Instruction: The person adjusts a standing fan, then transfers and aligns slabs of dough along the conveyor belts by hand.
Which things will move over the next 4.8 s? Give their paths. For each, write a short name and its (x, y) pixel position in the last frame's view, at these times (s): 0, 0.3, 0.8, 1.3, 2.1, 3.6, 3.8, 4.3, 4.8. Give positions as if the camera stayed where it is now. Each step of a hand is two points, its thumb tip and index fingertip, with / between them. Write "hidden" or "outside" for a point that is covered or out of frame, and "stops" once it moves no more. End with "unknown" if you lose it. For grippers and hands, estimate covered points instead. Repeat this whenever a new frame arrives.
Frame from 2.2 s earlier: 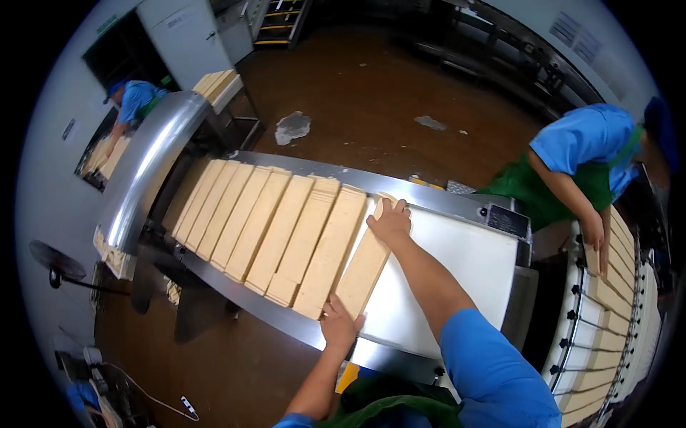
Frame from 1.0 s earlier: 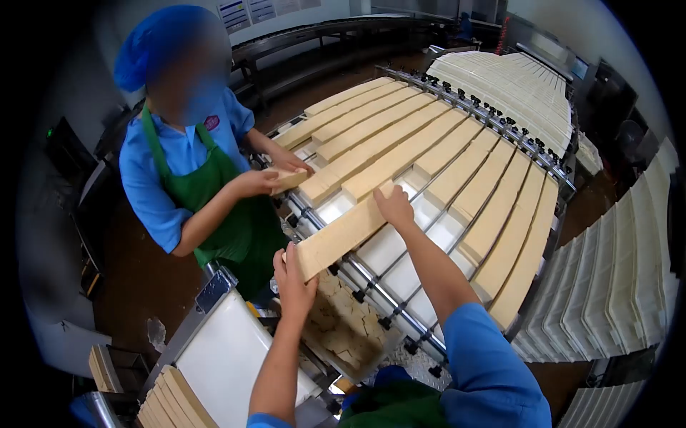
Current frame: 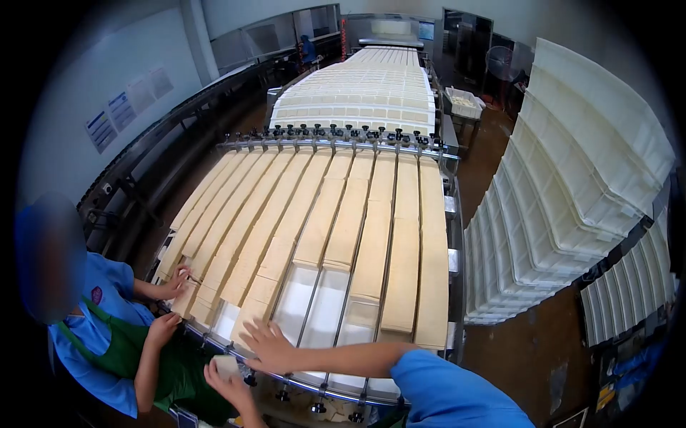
left hand: (231, 380)/(210, 361) outside outside outside outside outside outside outside outside
right hand: (249, 361)/(244, 333) (301, 418)/(279, 397) (499, 154)/(530, 133) (539, 143)/(558, 115) (497, 111)/(511, 102) outside outside outside outside

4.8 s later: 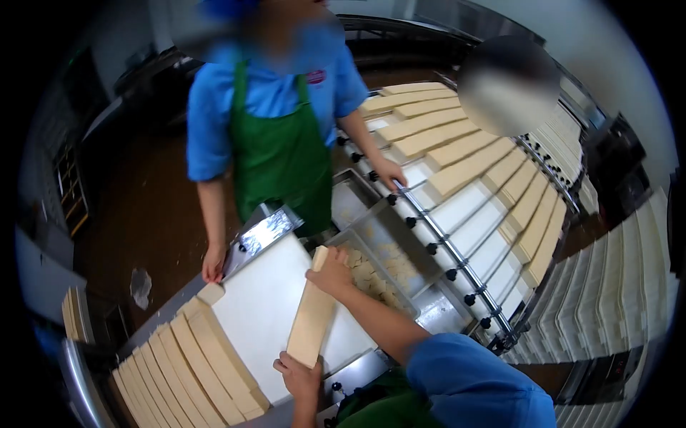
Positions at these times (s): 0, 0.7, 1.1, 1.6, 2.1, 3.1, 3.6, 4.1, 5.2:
long beige wafer slab: (313, 308) (463, 207) (476, 198) stops
long beige wafer slab: (202, 369) (202, 369) (202, 369) (202, 369) (202, 369) (202, 369) (202, 369) (238, 357) (431, 270)
left hand: (320, 363)/(287, 353) (443, 237)/(436, 208) (441, 227)/(439, 208) (384, 315)/(374, 306) (352, 357)/(349, 352) (272, 405)/(243, 410) (272, 395)/(244, 399) (257, 399)/(242, 401) (403, 321)/(389, 291)
right hand: (311, 274)/(332, 248) (473, 192)/(483, 189) (492, 196)/(505, 186) (625, 190)/(637, 186) (525, 234)/(520, 227) (315, 384)/(310, 377) (252, 352)/(246, 332) (194, 324)/(191, 299) (463, 235)/(482, 227)

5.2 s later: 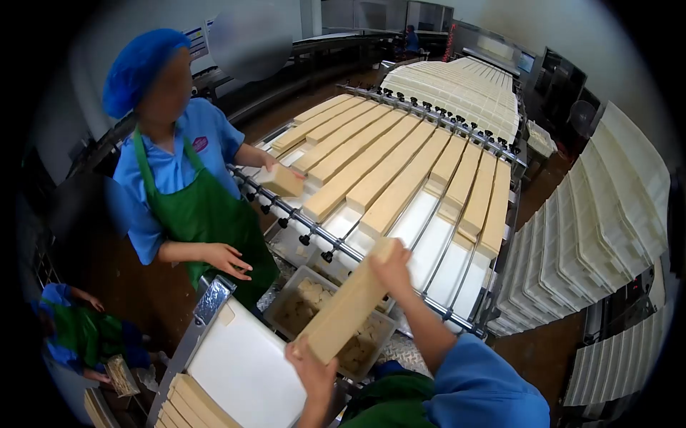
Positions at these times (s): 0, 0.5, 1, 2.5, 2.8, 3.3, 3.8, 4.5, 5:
long beige wafer slab: (348, 303) (407, 232) (415, 216) hidden hidden hidden hidden (421, 206) (421, 206)
long beige wafer slab: outside outside outside outside (204, 427) (208, 426) (210, 425) (322, 328) (432, 252)
left hand: (332, 359)/(304, 337) (391, 281)/(376, 252) (399, 256)/(391, 234) outside outside outside outside (316, 378)/(289, 361) (418, 312)/(401, 282)
right hand: (372, 257)/(395, 240) (416, 193)/(424, 194) (428, 183)/(434, 180) (238, 420)/(233, 417) (205, 412)/(190, 398) (181, 399)/(173, 381) (187, 392)/(181, 371) (349, 280)/(373, 259) (437, 211)/(444, 213)

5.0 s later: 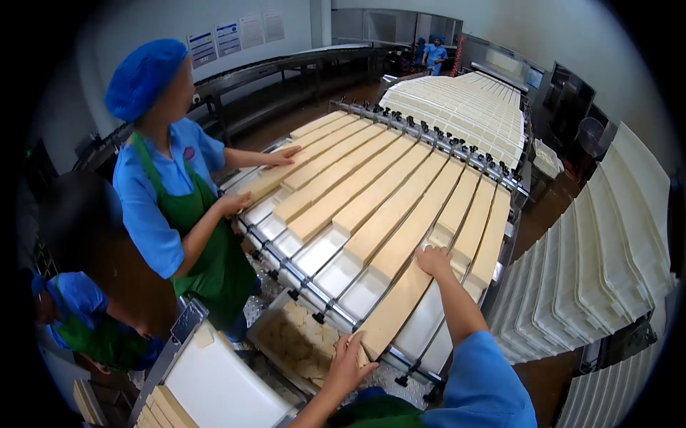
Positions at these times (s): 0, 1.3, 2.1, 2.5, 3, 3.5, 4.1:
long beige wafer slab: outside outside outside (209, 418) (215, 416) (226, 392) (281, 355)
left hand: (376, 365)/(360, 333) (278, 390)/(263, 380) outside outside outside outside (246, 423)/(216, 407)
right hand: (418, 250)/(427, 251) (317, 334)/(318, 332) outside/(187, 425) (164, 408)/(153, 389) (169, 411)/(160, 388) (190, 377)/(188, 351) (276, 323)/(289, 300)

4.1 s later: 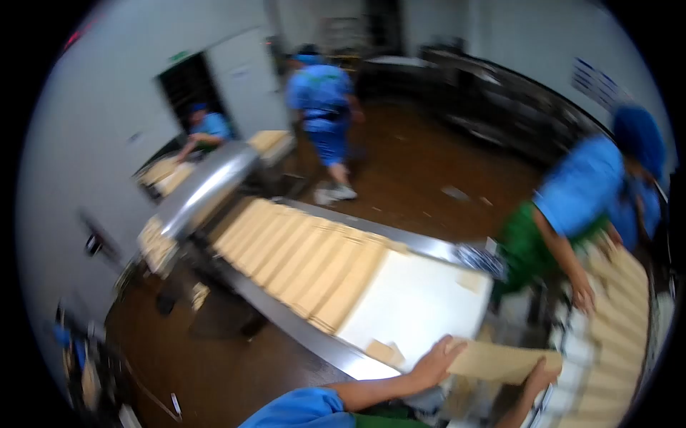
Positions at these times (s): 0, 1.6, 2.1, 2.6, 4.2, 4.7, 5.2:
long beige wafer slab: (349, 285) (349, 285) (349, 285) (349, 285) (438, 313) (486, 366) (530, 416)

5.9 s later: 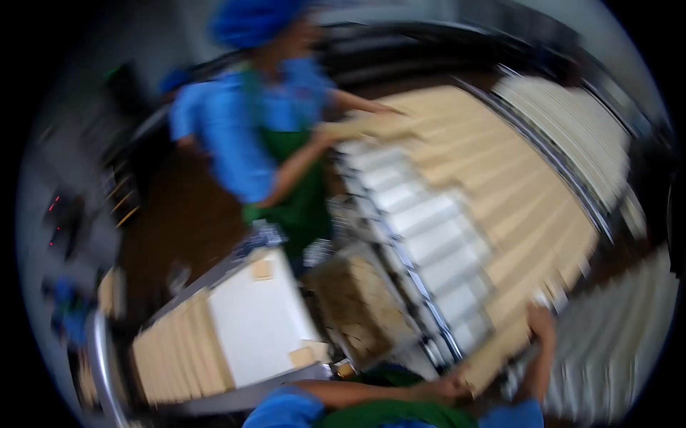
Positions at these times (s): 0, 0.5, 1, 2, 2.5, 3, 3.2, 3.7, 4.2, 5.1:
long beige wafer slab: hidden (200, 346) (200, 346) (200, 346) (200, 346) (200, 346) (200, 346) (202, 340) (223, 337) (384, 246)
square wafer scraps: (309, 354) (309, 354) (352, 291) hidden hidden hidden hidden hidden hidden hidden

